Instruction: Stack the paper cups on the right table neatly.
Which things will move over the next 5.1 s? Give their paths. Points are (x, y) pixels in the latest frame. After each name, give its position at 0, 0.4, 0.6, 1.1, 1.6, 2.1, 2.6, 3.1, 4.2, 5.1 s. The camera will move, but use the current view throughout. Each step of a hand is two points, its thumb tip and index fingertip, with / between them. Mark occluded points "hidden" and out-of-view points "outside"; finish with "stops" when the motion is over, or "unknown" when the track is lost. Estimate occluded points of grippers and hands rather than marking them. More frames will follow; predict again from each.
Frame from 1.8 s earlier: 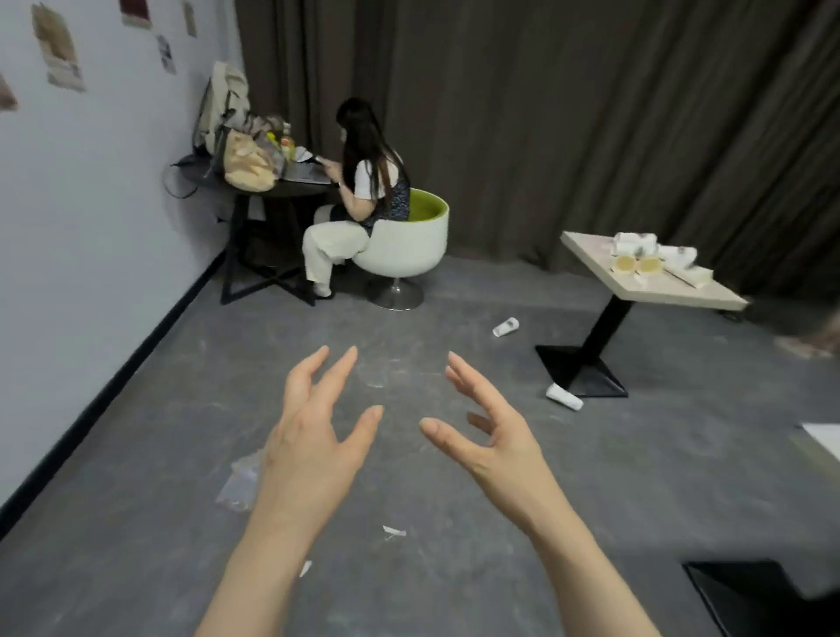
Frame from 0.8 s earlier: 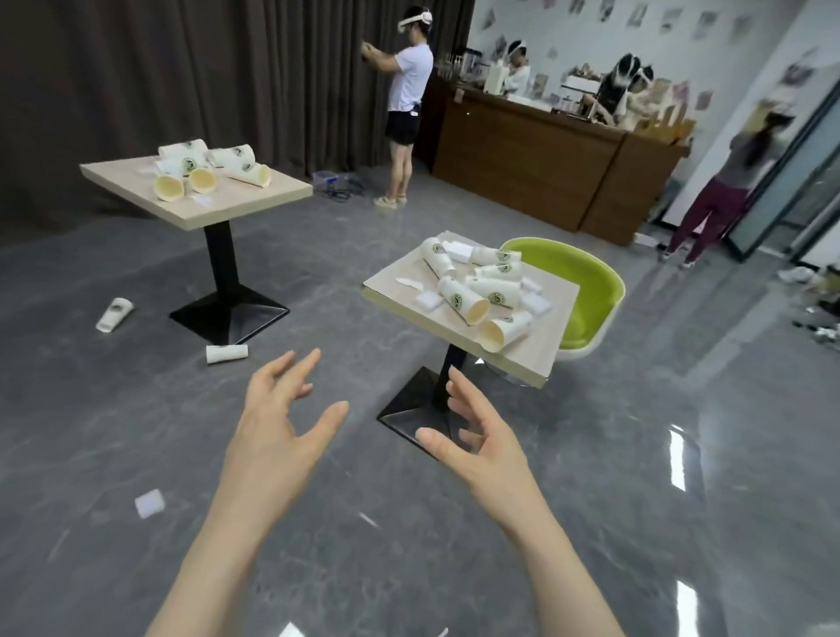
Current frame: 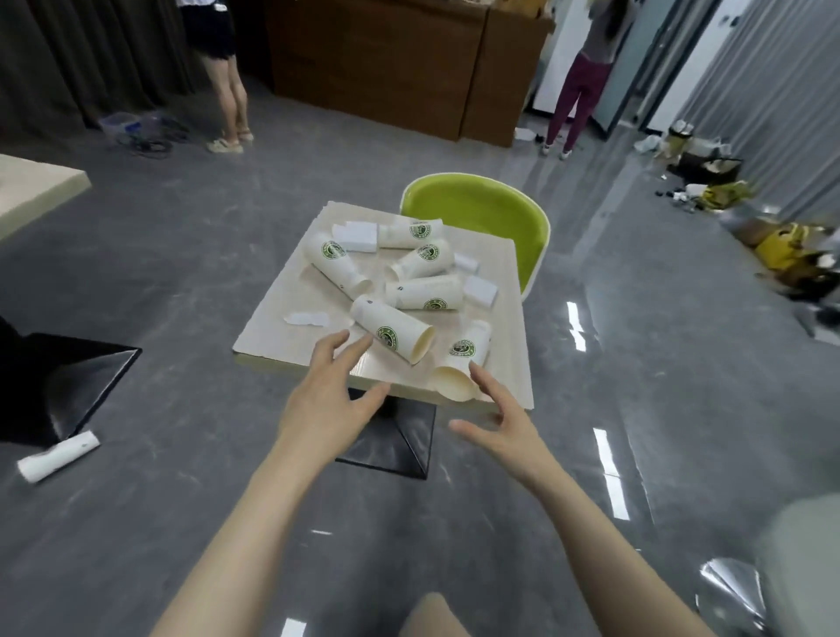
white paper cup with green logo: (392, 328) (392, 328) (392, 328) (395, 327) (393, 335) (385, 336) (382, 338) (422, 308) (414, 303) (415, 321)
white paper cup with green logo: (463, 360) (463, 360) (463, 365) (469, 371) (477, 337) (468, 327) (483, 316) (480, 305) (469, 214) (424, 277)
left hand: (385, 379)/(371, 328) (413, 313)/(399, 282) (422, 300)/(405, 274) (429, 302)/(412, 282) (416, 299)/(404, 278) (438, 342)/(428, 313) (429, 354)/(448, 306) (446, 302)/(427, 244) (449, 279)/(407, 228) (442, 273)/(409, 232)
right hand: (450, 425)/(469, 362) (477, 384)/(449, 331) (478, 385)/(443, 343) (484, 388)/(449, 353) (471, 345)/(468, 313) (464, 337)/(455, 294) (470, 321)/(468, 280) (473, 305)/(478, 265) (474, 223)/(493, 173) (428, 300)/(426, 248)

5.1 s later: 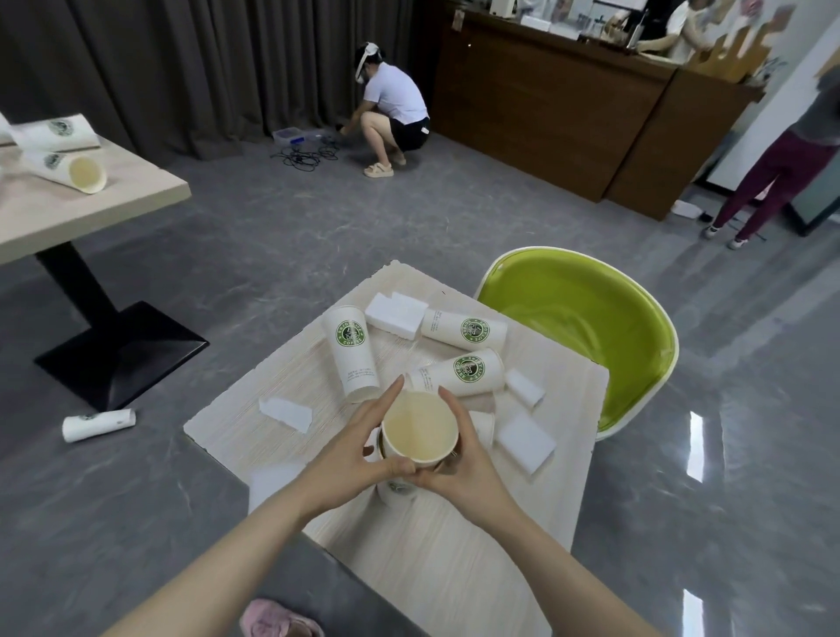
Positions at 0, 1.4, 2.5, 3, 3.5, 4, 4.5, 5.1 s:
white paper cup with green logo: (398, 481) (386, 473) (375, 491) (367, 497) (372, 498) (366, 477) (373, 463) (371, 471)
white paper cup with green logo: (417, 436) (387, 443) (384, 452) (368, 472) (380, 474) hidden hidden hidden
white paper cup with green logo: (478, 428) (449, 432) (430, 380) (382, 427) (376, 445) (370, 422) (373, 406) (371, 412)
white paper cup with green logo: (457, 374) (457, 374) (457, 374) (457, 374) (457, 374) (457, 374) (449, 376) (442, 400)
left hand: (424, 464)/(404, 374) (405, 481)/(389, 395) (392, 486)/(361, 383) (387, 480)/(358, 373) (400, 469)/(383, 383) (401, 455)/(384, 368) (398, 458)/(384, 372) (396, 460)/(385, 380)
right hand: (401, 483)/(434, 395) (474, 476)/(478, 421) (453, 391)/(442, 306) (394, 458)/(387, 342) (388, 483)/(397, 401) (417, 445)/(431, 367) (485, 392)/(471, 350) (472, 422)/(461, 381)

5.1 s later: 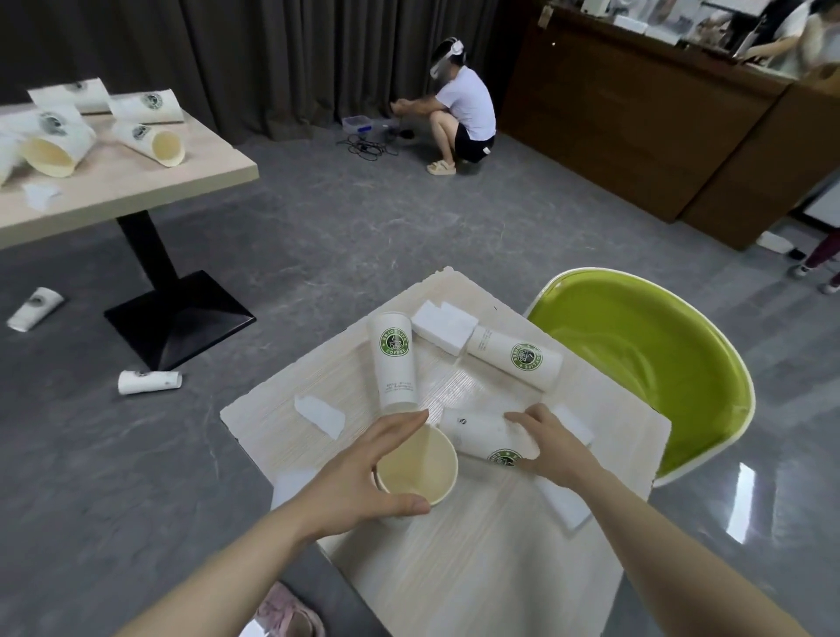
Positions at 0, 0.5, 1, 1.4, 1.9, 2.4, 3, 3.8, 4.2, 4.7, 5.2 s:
white paper cup with green logo: (402, 512) (405, 519) (404, 528) (396, 533) (390, 542) (394, 535) (387, 499) (311, 385) (314, 389) (392, 440) (384, 453)
white paper cup with green logo: (416, 468) (417, 469) (417, 472) (413, 475) (392, 505) hidden hidden hidden hidden hidden hidden
white paper cup with green logo: (486, 437) (516, 471) (525, 489) (563, 519) (403, 601) (400, 542) (343, 428) (269, 239) (276, 245) (388, 335) (370, 381)
white paper cup with green logo: (394, 360) (394, 360) (394, 360) (394, 360) (394, 360) (394, 360) (394, 360) (387, 361) (395, 360) (509, 302) (462, 334)
left hand: (430, 505)/(430, 411) (432, 506)/(428, 414) (434, 512)/(428, 415) (423, 505)/(413, 402) (404, 518)/(392, 404) (430, 516)/(417, 403) (411, 480)/(399, 376) (335, 381)/(317, 304) (339, 382)/(324, 308) (432, 426)/(413, 342) (412, 452)/(387, 339)
right hand: (512, 460)/(506, 412) (536, 510)/(538, 438) (524, 488)/(534, 426) (606, 453)/(602, 346) (435, 477)/(421, 371) (426, 502)/(427, 414) (410, 357)/(428, 313) (361, 347)/(380, 300) (371, 343)/(386, 293) (495, 294)/(580, 222) (443, 356)/(537, 274)

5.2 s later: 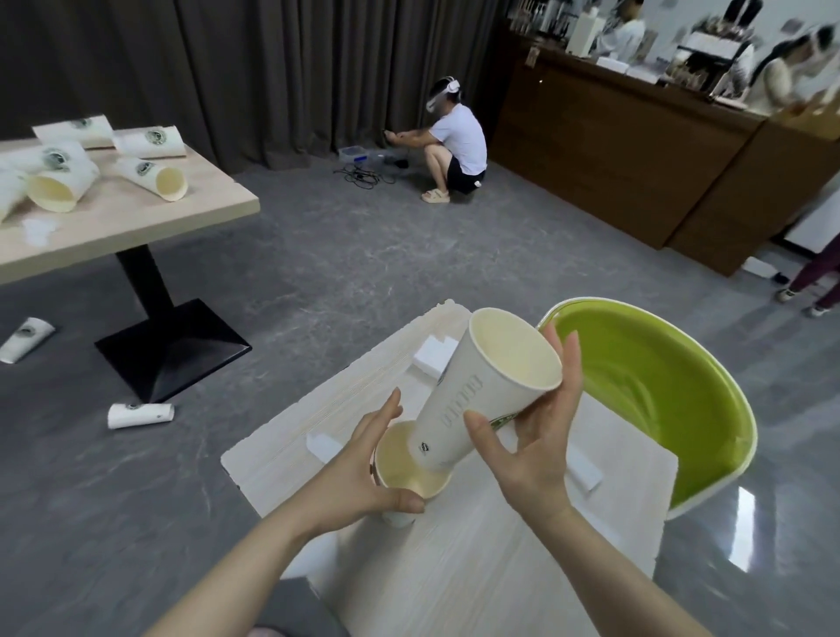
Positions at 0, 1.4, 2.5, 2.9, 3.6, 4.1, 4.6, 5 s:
white paper cup with green logo: (400, 510) (410, 518) (417, 449) (414, 457) (411, 482) (408, 489) (406, 483) (409, 477)
white paper cup with green logo: (480, 387) (439, 459) (432, 417) (431, 419) (430, 424) (417, 445) hidden hidden
white paper cup with green logo: (527, 394) (527, 394) (513, 408) (513, 426) (551, 333) (460, 394) (432, 406) (432, 419)
left hand: (430, 509)/(400, 387) (461, 500)/(438, 385) (447, 444)/(440, 371) (445, 450)/(439, 373) (442, 469)/(415, 366) (433, 471)/(403, 363) (432, 467)/(407, 368) (437, 459)/(412, 367)
right hand: (463, 412)/(556, 330) (444, 493)/(466, 424) (528, 433)/(538, 383) (533, 467)/(544, 404) (586, 350)/(606, 278) (463, 417)/(478, 294) (436, 431)/(463, 334) (424, 473)/(460, 383)

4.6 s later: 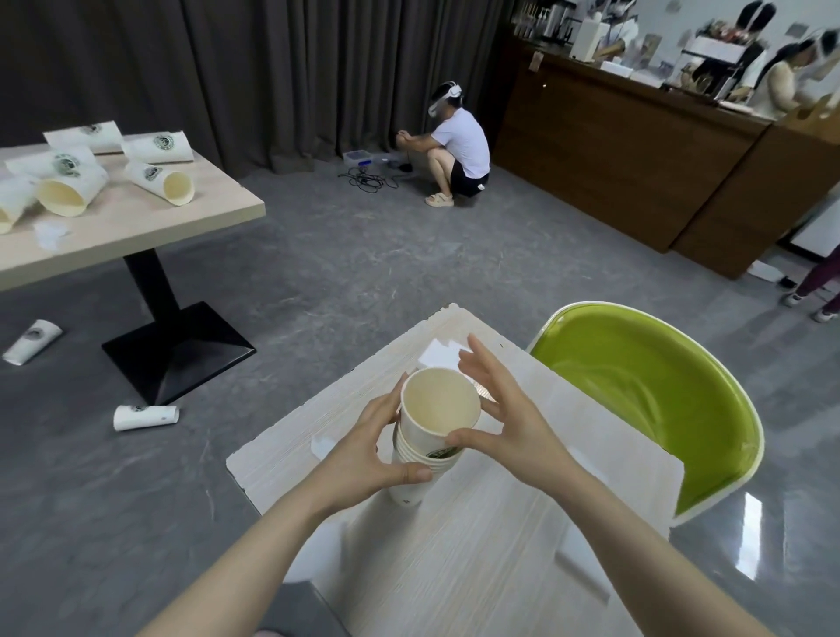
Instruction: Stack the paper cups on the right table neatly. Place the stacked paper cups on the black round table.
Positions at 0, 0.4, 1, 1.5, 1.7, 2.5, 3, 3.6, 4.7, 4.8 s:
white paper cup with green logo: (411, 489) (413, 482) (444, 477) outside outside hidden hidden hidden hidden hidden
white paper cup with green logo: (437, 411) (437, 420) (468, 396) outside hidden hidden hidden hidden hidden hidden
left hand: (437, 472)/(412, 373) (442, 465)/(417, 372) (465, 443)/(436, 347) outside/(19, 478) unknown
right hand: (441, 437)/(468, 340) (429, 478)/(465, 389) (463, 460)/(500, 361) outside/(206, 444) outside unknown

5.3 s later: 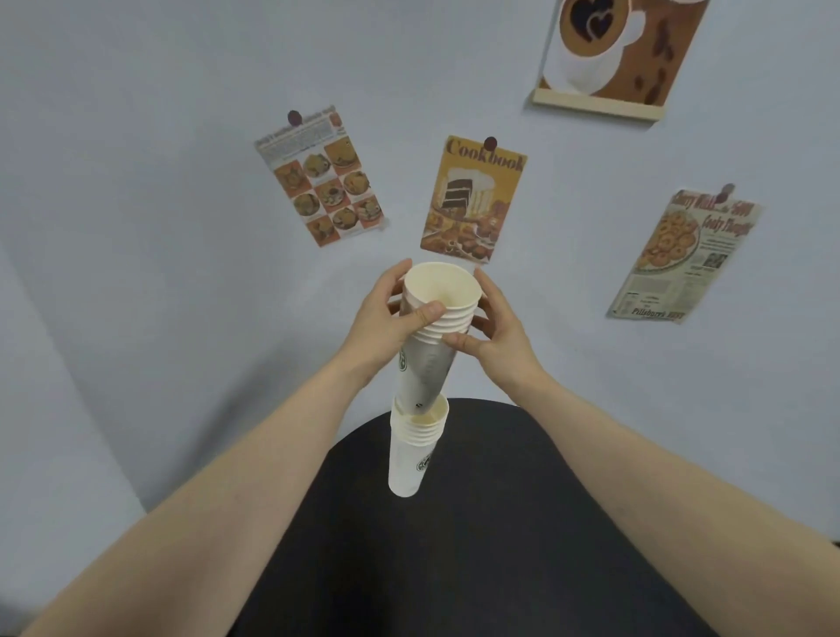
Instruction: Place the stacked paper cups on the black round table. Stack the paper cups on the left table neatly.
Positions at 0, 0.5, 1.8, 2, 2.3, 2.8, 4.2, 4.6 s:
white paper cup with green logo: (423, 373) (418, 424) hidden hidden hidden hidden hidden hidden
white paper cup with green logo: (441, 288) (427, 385) hidden hidden hidden hidden hidden hidden
left hand: (442, 303)/(412, 259) (432, 405)/(413, 364) unknown
right hand: (444, 334)/(473, 272) (433, 424)/(450, 367) unknown

